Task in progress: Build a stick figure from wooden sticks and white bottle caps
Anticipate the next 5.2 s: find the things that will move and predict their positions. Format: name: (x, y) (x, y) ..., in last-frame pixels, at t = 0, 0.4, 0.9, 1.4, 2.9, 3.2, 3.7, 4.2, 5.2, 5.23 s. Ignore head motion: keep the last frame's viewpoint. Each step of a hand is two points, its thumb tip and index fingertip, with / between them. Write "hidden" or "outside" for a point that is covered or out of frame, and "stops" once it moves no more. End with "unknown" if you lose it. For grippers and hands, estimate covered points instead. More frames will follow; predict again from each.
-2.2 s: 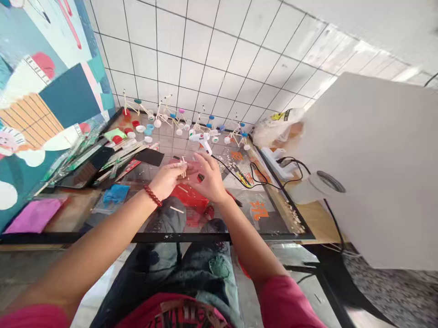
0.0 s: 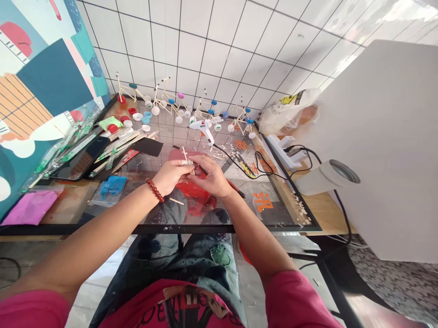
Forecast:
bunch of short wooden sticks: (190, 166) (189, 161) (189, 164) (191, 165) (188, 160) (174, 151) (174, 152) (184, 163) stops
long wooden stick: hidden hidden hidden hidden hidden (187, 164) (195, 143) (198, 148) (194, 144) (194, 143)
left hand: (201, 168)/(197, 169) (197, 161)/(195, 159) (190, 173)/(195, 174) (205, 172)/(199, 177) (196, 164)/(196, 166) (176, 151)/(178, 150) (181, 155)/(181, 154) (191, 165)/(191, 166) stops
right hand: (187, 176)/(186, 159) (189, 172)/(194, 157) (197, 169)/(196, 173) (195, 163)/(195, 168) (196, 160)/(194, 158) (189, 167)/(193, 169) (192, 152)/(194, 156) (191, 157)/(195, 158) (189, 158)/(191, 159) (189, 158)/(191, 160)

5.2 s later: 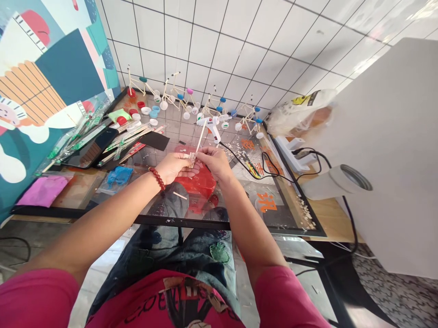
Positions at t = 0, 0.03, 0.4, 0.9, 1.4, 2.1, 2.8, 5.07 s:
red-handled pliers: hidden hidden hidden (221, 178) (217, 171) (207, 170) (206, 172) (192, 162)
bunch of short wooden sticks: (192, 159) (192, 159) (190, 155) (186, 152) (186, 152) (188, 155) (192, 162) (179, 145)
long wooden stick: (201, 139) (201, 139) (200, 136) (192, 133) (192, 135) (199, 141) (207, 149) hidden
left hand: (197, 162)/(197, 163) (197, 161)/(197, 163) (197, 159)/(196, 160) (190, 155)/(192, 156) (191, 155)/(191, 156) (194, 161)/(192, 162) (198, 168)/(193, 171) (182, 145)/(177, 155)
right hand: (195, 154)/(197, 155) (194, 154)/(197, 155) (195, 148)/(197, 149) (225, 188)/(229, 192) (211, 186)/(208, 173) (210, 182)/(204, 172) (207, 186)/(204, 182) (196, 174)/(197, 168)

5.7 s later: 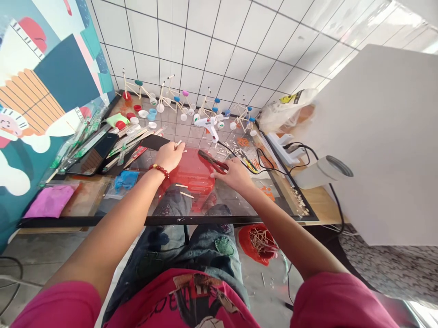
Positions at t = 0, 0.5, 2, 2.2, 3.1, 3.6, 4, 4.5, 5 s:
red-handled pliers: (214, 164) (216, 165) (216, 162) (218, 163) (221, 163) stops
bunch of short wooden sticks: (178, 145) hidden (120, 52) (133, 71) (183, 147) (190, 151) (200, 157) stops
long wooden stick: hidden hidden (144, 62) (155, 79) (206, 163) (187, 169) stops
left hand: (183, 144)/(178, 155) (135, 98)/(124, 102) (133, 59)/(127, 62) unknown
right hand: (212, 174)/(221, 167) (216, 174)/(222, 169) (217, 171)/(220, 165) (217, 171)/(221, 166) (198, 161)/(198, 160) (193, 170)/(200, 140) (194, 169)/(194, 151) (195, 174)/(195, 147) (199, 160)/(196, 160)

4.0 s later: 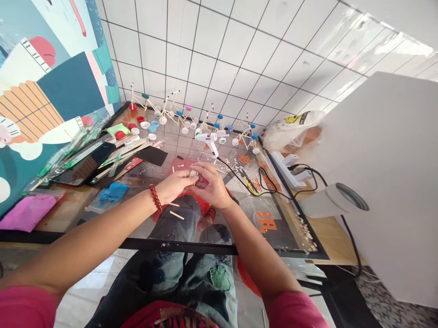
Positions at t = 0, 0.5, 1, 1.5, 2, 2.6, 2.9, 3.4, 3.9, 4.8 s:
bunch of short wooden sticks: (194, 174) (193, 172) (193, 172) (191, 173) (192, 177) (191, 178) (185, 162) (194, 175) (194, 174) (158, 139)
long wooden stick: (176, 187) (176, 187) (176, 187) (176, 187) (176, 187) (176, 187) (176, 187) hidden hidden (175, 175)
left hand: (202, 179)/(203, 178) (200, 176)/(198, 178) (195, 176)/(197, 177) (198, 173)/(195, 170) (201, 179)/(197, 179) (201, 182)/(198, 179) (192, 170)/(191, 168) (194, 176)/(197, 179) (193, 173)/(197, 176) (165, 143)/(165, 142)
right hand: (187, 186)/(188, 167) (186, 193)/(189, 164) (192, 178)/(190, 178) (192, 183)/(199, 161) (189, 187)/(188, 169) (187, 190)/(187, 171) (191, 183)/(192, 165) (209, 168)/(206, 172) (202, 172)/(199, 174) (184, 182)/(183, 185)

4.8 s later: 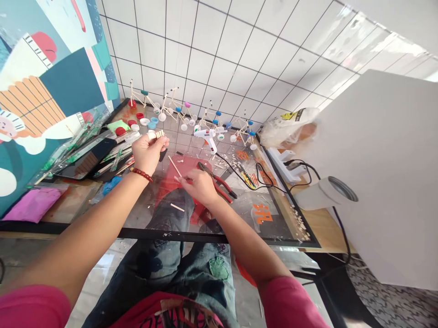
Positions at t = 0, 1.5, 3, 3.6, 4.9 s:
red-handled pliers: (217, 181) (229, 191) (252, 192) stops
bunch of short wooden sticks: (158, 134) (180, 154) (192, 183) stops
long wooden stick: (176, 168) (176, 167) (176, 167) (174, 168) (164, 171)
short wooden stick: (177, 208) (177, 208) (177, 208) (221, 205) (222, 193)
left hand: (166, 138)/(165, 137) (186, 159)/(184, 158) (194, 179)/(189, 183) (175, 165)/(177, 163) (166, 172)/(169, 173)
right hand: (184, 177)/(183, 180) (231, 201)/(228, 191) (192, 188)/(196, 184) (224, 203)/(221, 205) (225, 196)/(225, 197)

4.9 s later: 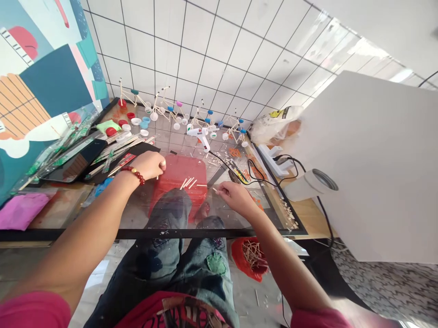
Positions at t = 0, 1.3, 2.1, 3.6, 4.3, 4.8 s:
left hand: (161, 172)/(164, 173) (183, 183)/(180, 188) (184, 179)/(181, 184) (184, 177)/(183, 180) stops
right hand: (220, 193)/(220, 194) (200, 177)/(194, 177) (195, 179)/(190, 179) (194, 180)/(193, 182) (192, 183)/(191, 185) (192, 182)/(190, 184)

